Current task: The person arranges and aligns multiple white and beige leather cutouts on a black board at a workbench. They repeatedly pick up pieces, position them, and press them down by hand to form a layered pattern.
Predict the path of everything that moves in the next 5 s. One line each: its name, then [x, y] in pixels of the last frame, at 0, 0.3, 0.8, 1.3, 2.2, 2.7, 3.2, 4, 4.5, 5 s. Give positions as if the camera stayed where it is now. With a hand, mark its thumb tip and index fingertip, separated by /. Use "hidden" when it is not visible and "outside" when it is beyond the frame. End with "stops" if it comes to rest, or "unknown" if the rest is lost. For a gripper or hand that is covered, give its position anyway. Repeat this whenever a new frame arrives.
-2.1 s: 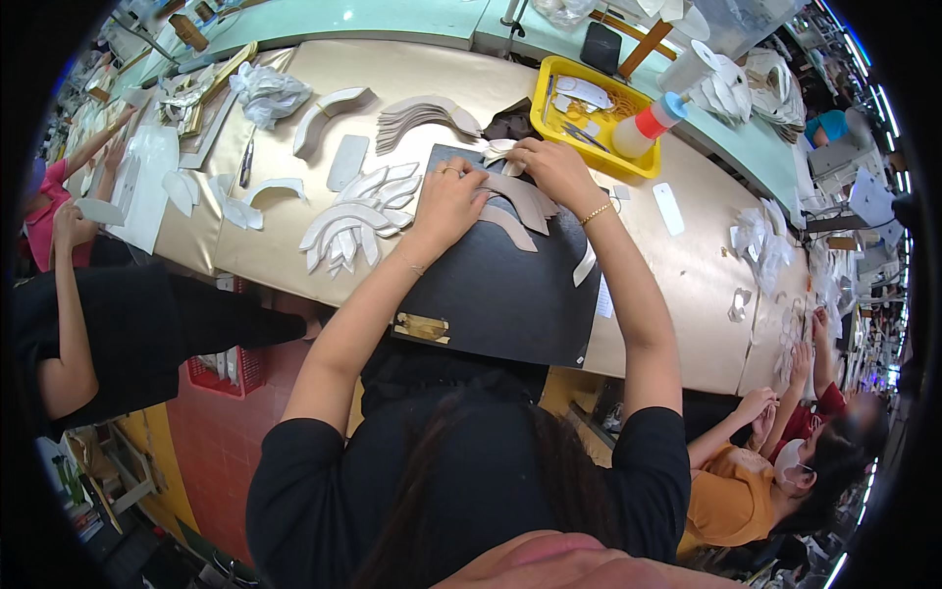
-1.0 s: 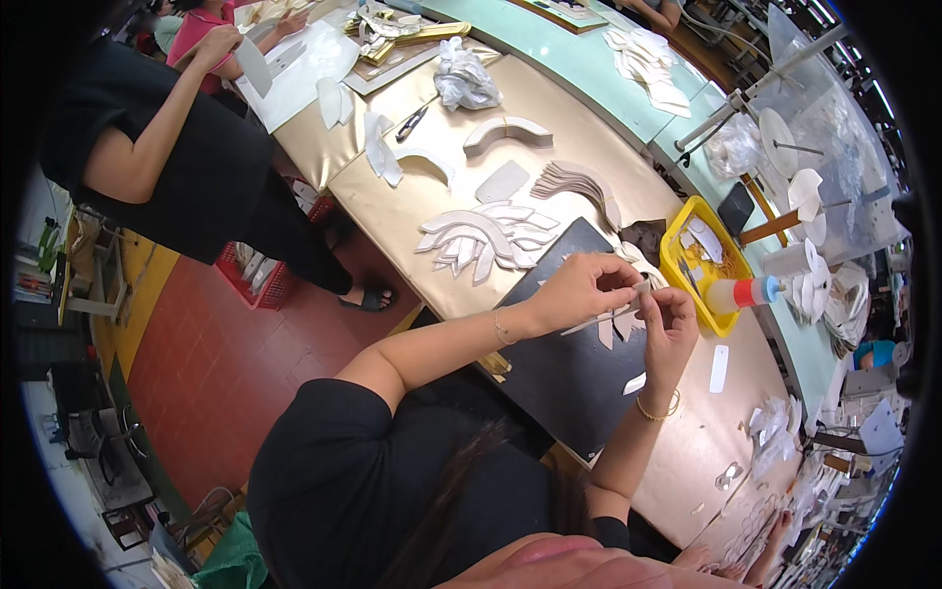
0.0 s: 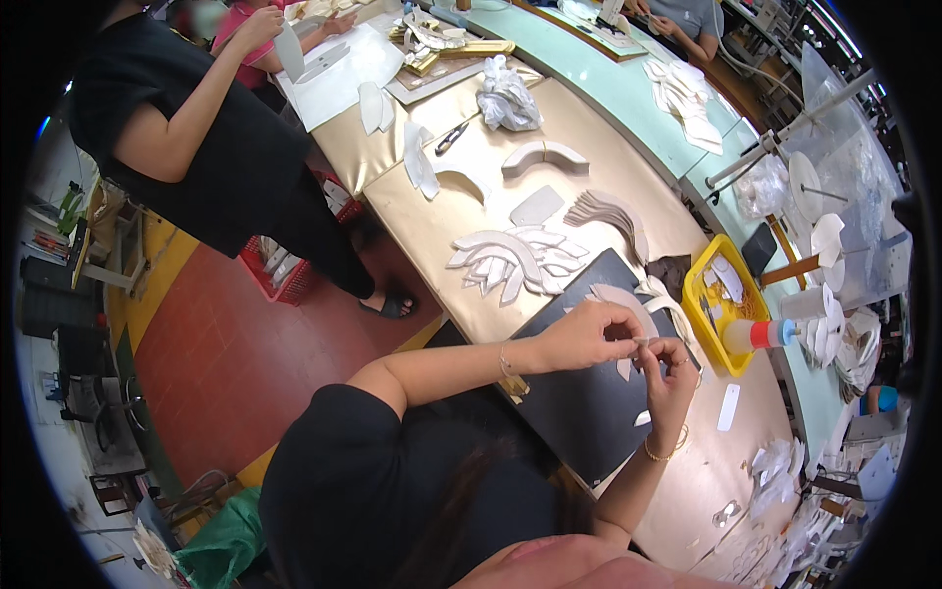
white curved leather cutout: [636, 350] [599, 365] [599, 370] [596, 373] [573, 367] [574, 377] [568, 364] [557, 300] [510, 213] [573, 346]
clear backing film strip: hidden hidden hidden hidden hidden hidden hidden [556, 388] [546, 416] [593, 417]
left hand: [632, 350]/[636, 341] [623, 349]/[626, 341] [618, 348]/[620, 339] [607, 336]/[600, 327] [573, 342]/[581, 327] [573, 352]/[585, 333] [560, 351]/[575, 334] [538, 266]/[539, 251] [470, 189]/[463, 180] [568, 350]/[580, 331]
right hand: [640, 348]/[647, 352] [631, 348]/[638, 353] [627, 347]/[635, 352] [607, 350]/[618, 351] [568, 365]/[578, 361] [570, 367]/[585, 357] [564, 370]/[572, 363] [552, 416]/[561, 413] [558, 425]/[565, 422] [602, 406]/[606, 408]

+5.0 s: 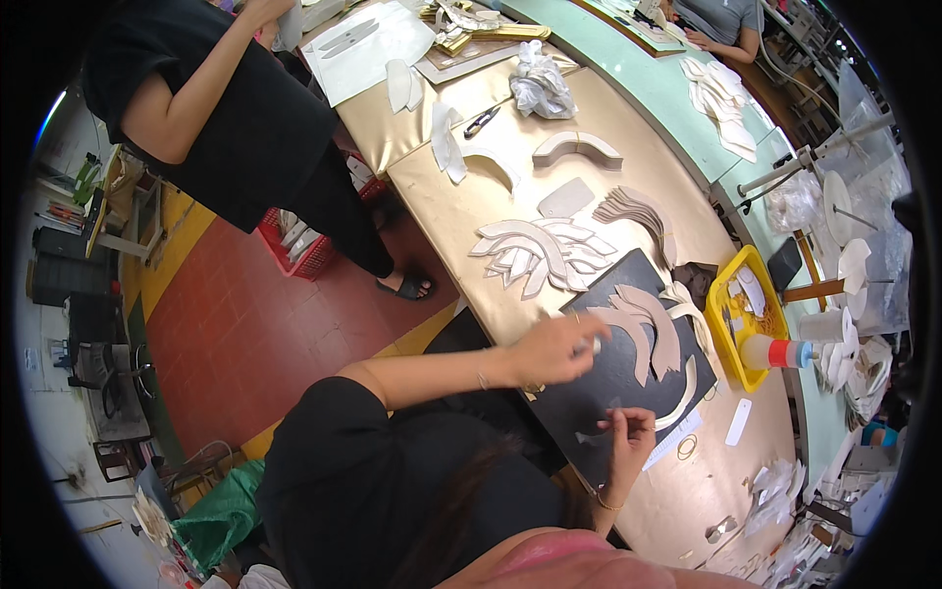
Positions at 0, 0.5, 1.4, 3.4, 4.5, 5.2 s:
white curved leather cutout: [593, 348] [597, 376] [589, 367] [594, 373] stops
clear backing film strip: [605, 420] [622, 421] [595, 382] [588, 376] hidden hidden
left hand: [587, 350]/[601, 333] [611, 425]/[623, 394] [601, 360]/[598, 362] [590, 359]/[597, 358] [491, 302]/[488, 302] [522, 306]/[516, 308]
right hand: [616, 410]/[619, 412] [634, 415]/[637, 412] [594, 390]/[595, 384] [584, 394]/[588, 380] [536, 385]/[526, 371] [497, 352]/[491, 339]

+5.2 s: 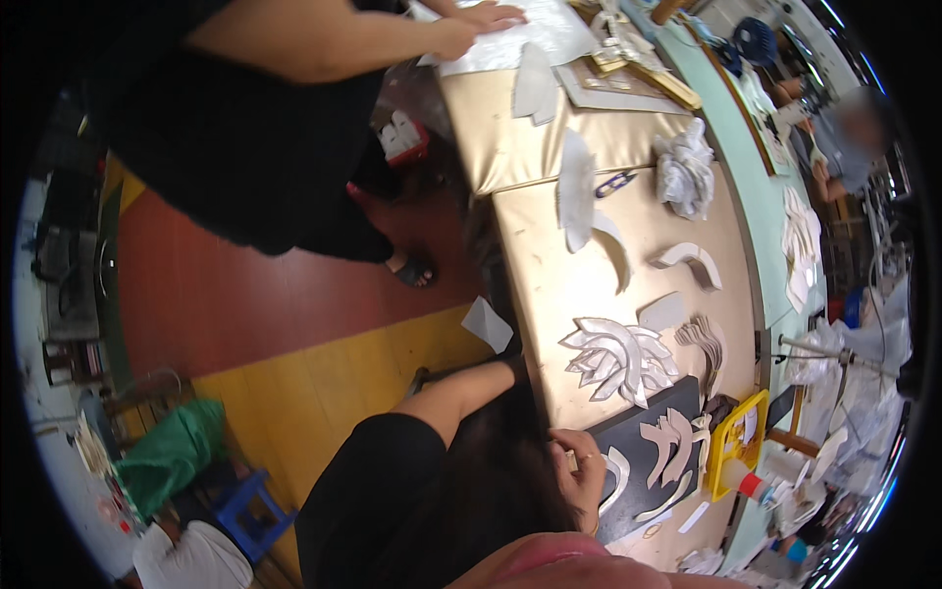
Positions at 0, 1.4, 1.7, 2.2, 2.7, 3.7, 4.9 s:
left hand: [542, 349]/[534, 346] [506, 363]/[512, 343] [460, 386]/[450, 363] [145, 227]/[157, 219] [424, 17]/[450, 22] [546, 209]/[533, 202] [606, 77]/[512, 23]
right hand: [554, 446]/[553, 434] [557, 488]/[560, 486] stops

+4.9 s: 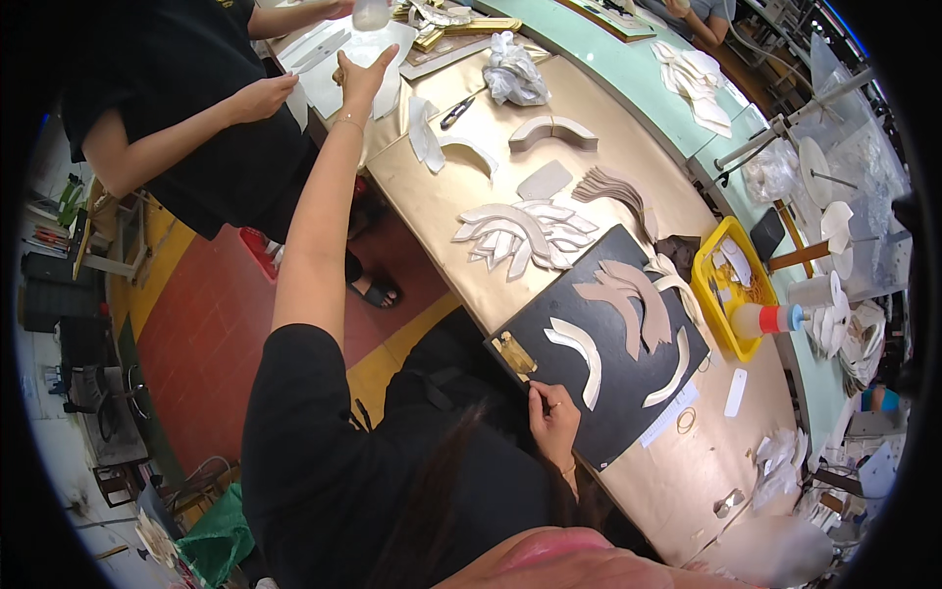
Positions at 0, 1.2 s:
translucent plastic bottle: [371, 13] [745, 175]
left hand: [400, 49]/[336, 55] [737, 143]/[758, 194]
right hand: [533, 389]/[535, 385] [627, 473]/[642, 475]

